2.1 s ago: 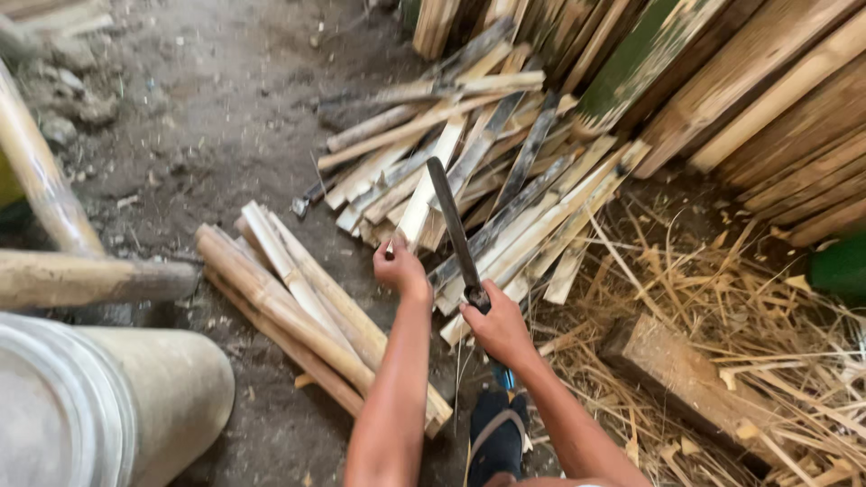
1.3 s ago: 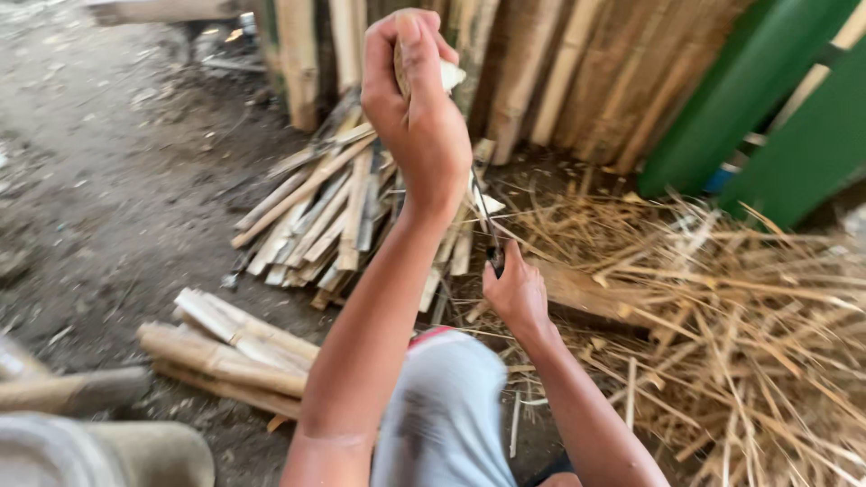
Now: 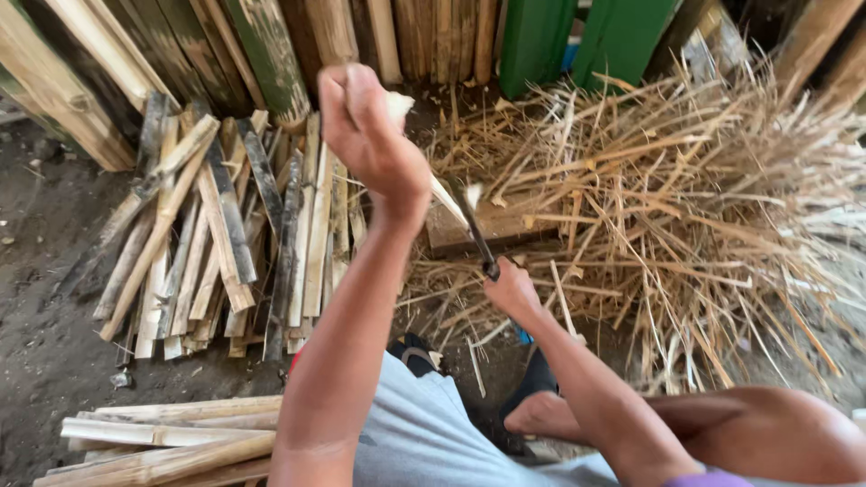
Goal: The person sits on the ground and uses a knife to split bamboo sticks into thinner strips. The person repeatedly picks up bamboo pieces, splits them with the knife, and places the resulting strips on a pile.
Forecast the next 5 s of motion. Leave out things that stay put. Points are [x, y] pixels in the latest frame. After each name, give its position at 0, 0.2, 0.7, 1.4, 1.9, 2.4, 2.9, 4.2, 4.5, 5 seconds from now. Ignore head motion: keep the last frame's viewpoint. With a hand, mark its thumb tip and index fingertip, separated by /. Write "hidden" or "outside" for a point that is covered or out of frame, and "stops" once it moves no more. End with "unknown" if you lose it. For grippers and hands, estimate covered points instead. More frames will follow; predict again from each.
long dark machete knife: [475, 230] [489, 238] [450, 204] [464, 212] [456, 207] [441, 203] [452, 222] [419, 179] [413, 175] [403, 168]
pale split bamboo slat: [422, 165] [420, 169] [430, 184] [422, 177] [401, 172] [384, 170] [373, 160] [434, 189] [414, 179] [397, 165]
left hand: [353, 75]/[375, 96] [347, 89]/[366, 97] [400, 157]/[382, 157] [384, 145]/[369, 147] [347, 134]/[332, 131] [320, 120]/[303, 122] [309, 110]/[302, 111] [401, 168]/[385, 165] [376, 156]/[359, 153] [361, 142]/[345, 138]
right hand: [488, 289]/[498, 279] [496, 291]/[507, 283] [478, 293]/[499, 265] [486, 277]/[495, 260] [475, 273]/[486, 254] [474, 276]/[484, 257] [476, 285]/[490, 265] [461, 272]/[468, 252] [461, 278]/[470, 254] [453, 258]/[461, 240]

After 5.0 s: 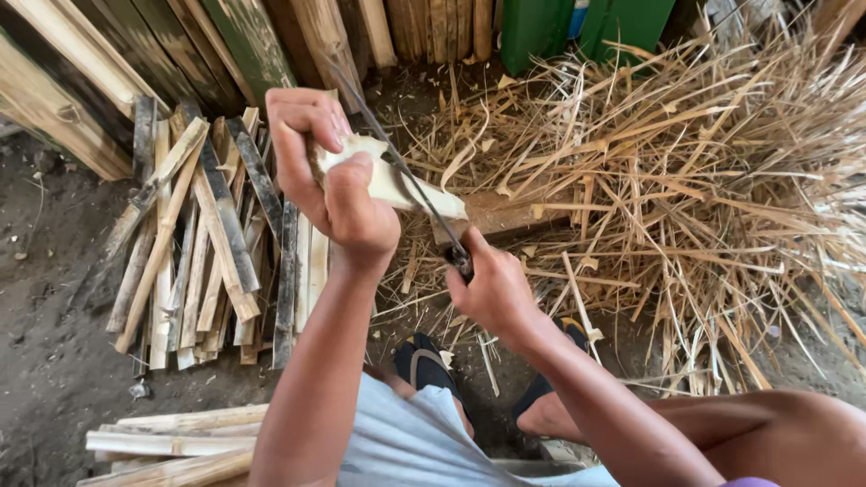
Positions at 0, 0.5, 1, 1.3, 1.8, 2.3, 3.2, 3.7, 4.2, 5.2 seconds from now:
long dark machete knife: [407, 173] [458, 203] [465, 211] [459, 218] [545, 186] [452, 199] [470, 210] [490, 219] [456, 201] [461, 199]
pale split bamboo slat: [392, 181] [389, 179] [362, 165] [361, 161] [384, 158] [445, 210] [382, 172] [360, 162] [401, 184] [342, 161]
left hand: [353, 157]/[334, 154] [332, 138]/[314, 137] [295, 129]/[278, 128] [287, 122]/[269, 118] [272, 93]/[316, 78] [361, 154]/[419, 165] [253, 118]/[304, 128] [216, 96]/[271, 99] [315, 125]/[364, 139] [214, 97]/[268, 107]
right hand: [459, 268]/[468, 248] [471, 260]/[479, 244] [472, 262]/[484, 241] [480, 271]/[493, 246] [534, 267]/[542, 263] [496, 307]/[513, 296] [482, 264]/[495, 245] [494, 267]/[510, 239] [485, 289]/[497, 267] [492, 270]/[506, 240]

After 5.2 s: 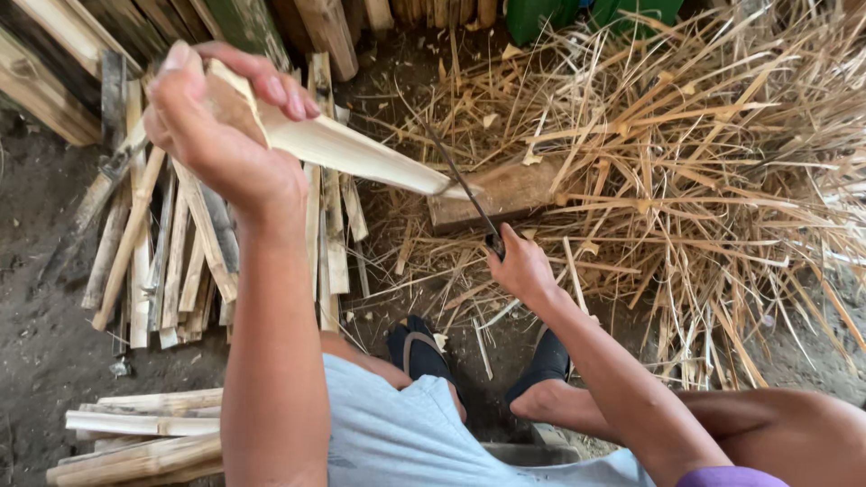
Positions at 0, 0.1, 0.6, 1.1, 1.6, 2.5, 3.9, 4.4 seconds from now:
long dark machete knife: [461, 183] [480, 210] [489, 230] [449, 160] [462, 178] [452, 166] [463, 161] [457, 166]
pale split bamboo slat: [336, 145] [339, 155] [394, 131] [404, 122] [410, 133] [361, 100] [406, 116] [384, 111]
left hand: [189, 73]/[251, 85] [186, 72]/[246, 84] [374, 81]/[319, 41] [413, 69]/[344, 31] [416, 74]/[342, 34] [339, 49]/outside [402, 38]/outside [354, 27]/outside
right hand: [495, 257]/[509, 226] [500, 263]/[515, 233] [502, 288]/[512, 279] [481, 258]/[493, 250] [491, 261]/[499, 255] [491, 251]/[497, 244] [481, 244]/[493, 232] [482, 250]/[492, 243]

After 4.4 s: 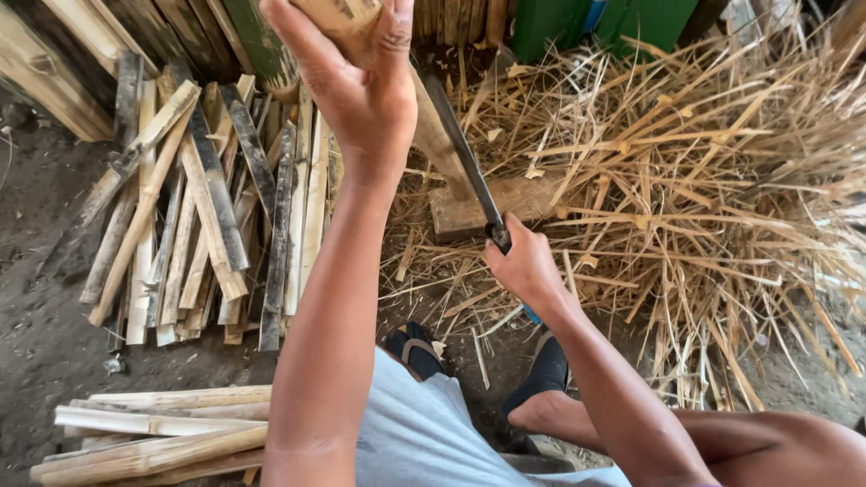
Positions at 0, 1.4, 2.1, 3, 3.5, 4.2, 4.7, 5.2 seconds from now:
long dark machete knife: [465, 160] [538, 222] [521, 235] [475, 211] [486, 195] [421, 171] [483, 225] [492, 185]
pale split bamboo slat: [413, 97] [469, 147] [381, 81] [390, 125] [382, 113] [370, 105] [375, 114] [414, 96]
left hand: [392, 9]/outside [454, 128]/[495, 194] [427, 67]/[424, 71] [324, 55]/[343, 94] [293, 37]/[324, 81] [290, 29]/[313, 42] [313, 28]/[331, 41] outside/[399, 29]
right hand: [488, 245]/[497, 238] [538, 271]/[545, 271] [528, 294]/[536, 281] [476, 255]/[496, 233] [486, 249]/[504, 223] [467, 263]/[475, 247] [484, 263]/[501, 241] [481, 245]/[490, 236]

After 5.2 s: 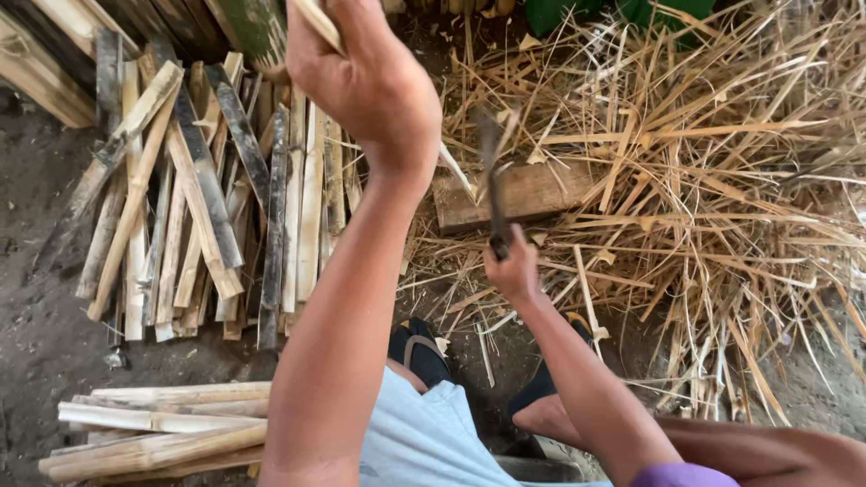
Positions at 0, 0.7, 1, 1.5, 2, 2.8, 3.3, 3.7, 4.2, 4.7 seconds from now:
long dark machete knife: [492, 183] [449, 156] [447, 175] [433, 163] [432, 180] [475, 175] [491, 208] [495, 215] [467, 192] [410, 177]
pale split bamboo slat: [395, 101] [399, 125] [375, 130] [368, 129] [361, 114] [376, 106] [381, 130] [397, 133] [380, 150] [348, 146]
left hand: outside/[376, 26] [345, 57]/[358, 96] [286, 55]/[309, 91] [305, 60]/[315, 88] [293, 42]/[302, 73] [315, 7]/[333, 43] [290, 41]/[335, 65] [314, 50]/[359, 51] [280, 47]/[335, 76] [245, 38]/[291, 88]
right hand: [480, 245]/[490, 236] [477, 265]/[486, 252] [466, 260]/[476, 238] [469, 260]/[476, 243] [468, 252]/[478, 231] [486, 246]/[494, 239] [496, 271]/[510, 265] [507, 273]/[517, 265] [493, 281]/[497, 261] [459, 280]/[468, 237]

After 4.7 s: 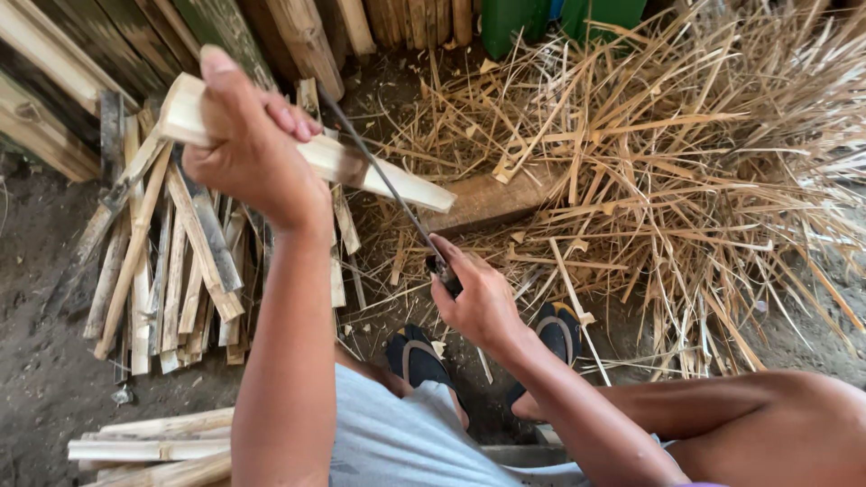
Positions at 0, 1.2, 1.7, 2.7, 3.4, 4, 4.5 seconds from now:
long dark machete knife: [390, 187] [440, 188] [474, 212] [434, 163] [433, 169] [444, 190] [442, 172]
pale split bamboo slat: [325, 156] [365, 150] [318, 146] [388, 122] [367, 112] [360, 112] [373, 114]
left hand: [230, 69]/[272, 109] [311, 49]/[334, 92] [226, 53]/[263, 100] [392, 71]/[322, 29] [357, 33]/[322, 24] [313, 25]/[292, 25] [372, 36]/[341, 50]
right hand: [443, 279]/[448, 238] [477, 277]/[482, 239] [495, 264]/[499, 253] [461, 251]/[462, 233] [475, 263]/[478, 248] [476, 265]/[481, 242] [463, 256]/[466, 225]

